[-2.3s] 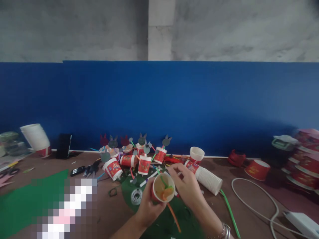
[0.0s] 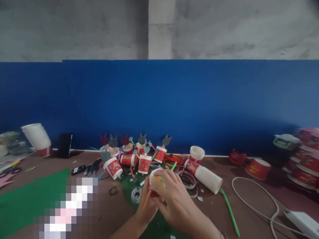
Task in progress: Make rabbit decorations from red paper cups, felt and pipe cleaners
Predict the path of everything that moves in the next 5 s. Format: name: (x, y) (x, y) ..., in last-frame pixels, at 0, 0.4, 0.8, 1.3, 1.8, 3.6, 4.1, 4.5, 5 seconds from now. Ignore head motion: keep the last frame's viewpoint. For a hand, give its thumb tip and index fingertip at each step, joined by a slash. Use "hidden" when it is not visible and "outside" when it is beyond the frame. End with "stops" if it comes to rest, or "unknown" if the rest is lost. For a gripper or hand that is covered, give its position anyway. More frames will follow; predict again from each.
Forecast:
red paper cup with orange and green straws: (157, 181) (158, 181) (159, 182) (160, 187) (162, 189) (157, 181) (157, 184) (157, 183) (155, 178)
right hand: (157, 196)/(151, 193) (153, 192)/(150, 199) (156, 190)/(153, 197) (167, 183)/(163, 178) (165, 176)/(163, 175) (171, 183)/(160, 176) (167, 183)/(161, 185) (166, 182)/(162, 184) (159, 185)/(163, 182)

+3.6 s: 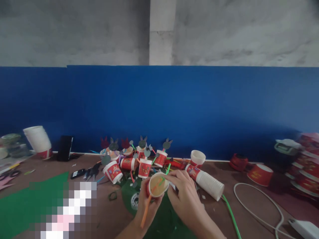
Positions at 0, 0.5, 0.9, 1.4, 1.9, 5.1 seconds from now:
red paper cup with orange and green straws: (157, 186) (158, 189) (158, 188) (156, 183) (161, 184) (164, 188)
right hand: (172, 188)/(161, 181) (167, 188)/(162, 190) (167, 187)/(162, 189) (159, 190)/(163, 187) (156, 188)/(156, 180) (168, 174)/(175, 182)

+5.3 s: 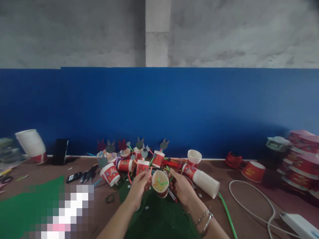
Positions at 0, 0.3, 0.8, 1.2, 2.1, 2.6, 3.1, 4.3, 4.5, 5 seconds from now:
red paper cup with orange and green straws: (160, 184) (159, 180) (160, 186) (154, 200) (159, 190) (160, 193) (161, 199) (159, 197) (158, 196) (157, 201)
left hand: (152, 172)/(151, 179) (149, 171)/(149, 173) (157, 180)/(159, 179) (159, 182)/(158, 186) (152, 175)/(153, 174) (154, 174)/(155, 177) (156, 182)/(160, 181) (156, 181)/(156, 184) (157, 179)/(157, 180) (160, 183)/(159, 179)
right hand: (168, 170)/(169, 177) (169, 169)/(168, 167) (169, 171)/(168, 169) (159, 182)/(164, 187) (166, 170)/(163, 175) (163, 173)/(161, 177) (160, 179)/(159, 185) (162, 177)/(163, 188) (163, 175)/(161, 185) (161, 186)/(162, 194)

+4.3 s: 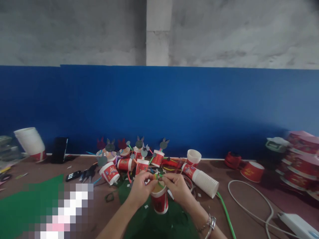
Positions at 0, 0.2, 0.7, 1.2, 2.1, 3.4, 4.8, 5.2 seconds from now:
red paper cup with orange and green straws: (159, 197) (157, 195) (157, 201) (157, 200) (149, 183) (124, 179) stops
left hand: (156, 181)/(155, 184) (157, 179)/(157, 180) (160, 183)/(159, 179) (162, 199)/(153, 173) (153, 180)/(146, 170) (146, 224)/(150, 203) (153, 214)/(156, 197) (153, 213)/(155, 197)
right hand: (162, 177)/(163, 188) (163, 175)/(161, 185) (160, 186)/(162, 194) (160, 181)/(169, 189) (175, 168)/(175, 163) (174, 194)/(172, 199) (190, 223)/(180, 207) (190, 229)/(184, 224)

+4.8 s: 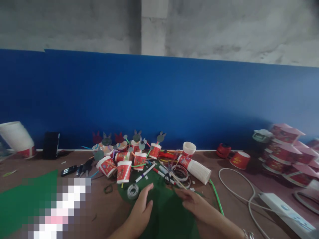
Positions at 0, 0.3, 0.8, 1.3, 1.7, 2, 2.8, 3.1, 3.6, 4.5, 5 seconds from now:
round dark green felt sheet: (160, 206) (160, 207) (182, 205) (159, 205) (152, 207) stops
clear tape roll: (133, 191) (133, 191) (133, 191) (133, 191) (133, 191) (133, 191) (118, 189) (136, 184) (141, 217) (138, 218) (137, 221)
left hand: (152, 201)/(153, 186) (151, 200)/(153, 186) (138, 183)/(138, 174) (157, 229)/(160, 202) outside/(163, 209) (155, 228)/(163, 213) (159, 228)/(161, 207) (151, 223)/(153, 226) outside/(146, 206) (130, 237)/(144, 207) (134, 237)/(142, 214)
right hand: (185, 207)/(176, 193) (185, 211)/(180, 208) (206, 193)/(194, 190) unknown

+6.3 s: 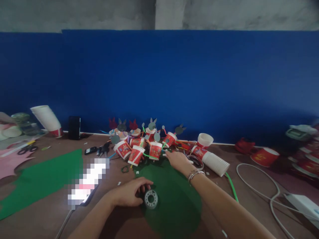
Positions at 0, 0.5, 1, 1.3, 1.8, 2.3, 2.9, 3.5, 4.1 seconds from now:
clear tape roll: (151, 199) (153, 200) (154, 194) (152, 200) (154, 201) (154, 189) (152, 191) (151, 188) (154, 191)
white marker pen: hidden (161, 169) (153, 186) (152, 190) (175, 182) (174, 182) (173, 181) stops
left hand: (139, 204)/(153, 186) (142, 196)/(150, 191) (146, 193)/(152, 191) (141, 181)/(147, 177) (162, 228)/(159, 180) (158, 211)/(157, 172) (149, 206)/(155, 177) (155, 210)/(158, 189) (149, 192)/(153, 186)
right hand: (167, 156)/(168, 156) (161, 177)/(158, 157) (154, 201)/(152, 171) (152, 206)/(152, 174) (172, 173)/(165, 169) (178, 182)/(169, 172) (174, 182)/(169, 177) (174, 181)/(169, 178) (175, 182)/(168, 173)

